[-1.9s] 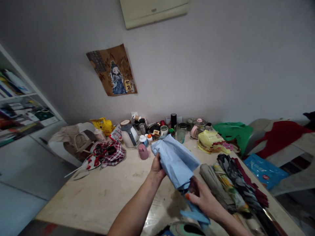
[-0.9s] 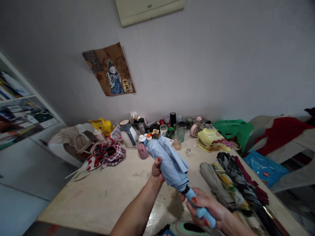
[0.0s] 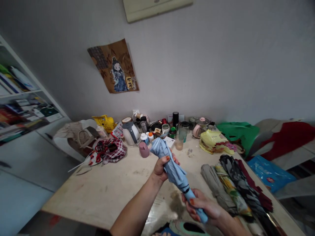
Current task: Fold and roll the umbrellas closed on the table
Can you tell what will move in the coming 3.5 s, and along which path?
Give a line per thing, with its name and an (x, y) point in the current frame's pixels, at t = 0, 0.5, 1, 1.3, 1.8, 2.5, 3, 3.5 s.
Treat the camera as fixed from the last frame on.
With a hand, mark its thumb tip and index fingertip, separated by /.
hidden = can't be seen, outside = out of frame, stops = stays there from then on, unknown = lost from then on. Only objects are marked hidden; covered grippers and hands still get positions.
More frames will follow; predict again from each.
light blue umbrella: (175, 172) (182, 175) (180, 174) (181, 173) (183, 176) (176, 164) (177, 165) (178, 167)
left hand: (169, 158)/(172, 155) (184, 164)/(181, 163) (160, 143)/(167, 146) (158, 146)/(172, 147) (175, 164)/(184, 159) (177, 167)/(183, 164) (183, 167)/(185, 166) (187, 170)/(186, 167)
right hand: (190, 202)/(184, 201) (179, 189)/(178, 182) (178, 190)/(182, 190) (180, 188)/(183, 189) (191, 195)/(186, 199) (181, 198)/(183, 197) (192, 171)/(186, 164) (195, 170)/(194, 173)

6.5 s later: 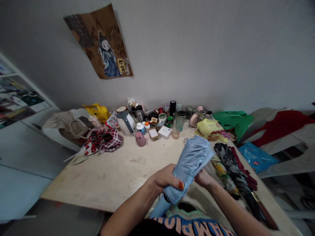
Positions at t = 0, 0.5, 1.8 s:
light blue umbrella: (186, 170) (169, 163) (173, 166)
left hand: (183, 187)/(193, 176) (166, 169)/(175, 169) (178, 179)/(178, 170)

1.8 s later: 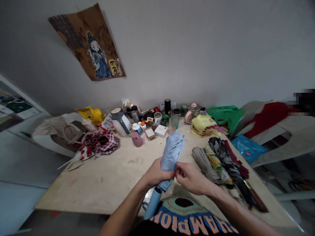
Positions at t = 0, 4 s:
light blue umbrella: (169, 163) (185, 164)
grey-black camouflage umbrella: (224, 157) (165, 161)
left hand: (174, 175)/(174, 166) (165, 160)/(165, 173)
right hand: (176, 175)/(177, 176) (185, 184)/(186, 175)

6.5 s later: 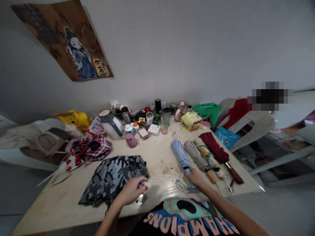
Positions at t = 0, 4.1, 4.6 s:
light blue umbrella: (182, 159) (96, 182) (96, 182)
plain grey umbrella: (197, 156) (166, 162) (171, 157)
left hand: (147, 188)/(148, 185) (172, 157)/(173, 168) (151, 180)/(159, 183)
right hand: (186, 173)/(185, 172) (187, 175)/(181, 170) (180, 174)/(186, 178)

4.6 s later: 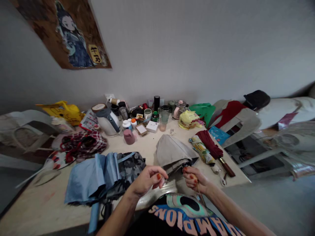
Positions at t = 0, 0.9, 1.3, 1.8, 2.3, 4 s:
plain grey umbrella: (173, 153) (120, 162) (105, 173) (151, 185) stops
yellow patterned umbrella: (202, 149) (202, 149) (202, 149) (202, 149) (199, 150) (202, 135)
left hand: (160, 175)/(166, 178) (114, 186)/(117, 190) (68, 202)/(69, 199) (106, 182)/(107, 179) (169, 167)/(168, 169) (211, 165)/(202, 162)
right hand: (183, 169)/(188, 173) (134, 173)/(137, 177) (111, 191)/(114, 194) (176, 164)/(174, 161) (203, 163)/(202, 162) (202, 161)/(203, 164)

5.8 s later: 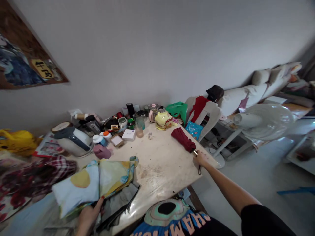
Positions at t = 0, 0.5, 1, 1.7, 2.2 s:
maroon umbrella: (184, 140) (182, 141) (161, 136) (169, 147) (158, 149)
right hand: (196, 158)/(197, 154) (184, 159)/(186, 159) (178, 171)/(174, 164) (180, 143)/(181, 148) (175, 163)/(176, 163)

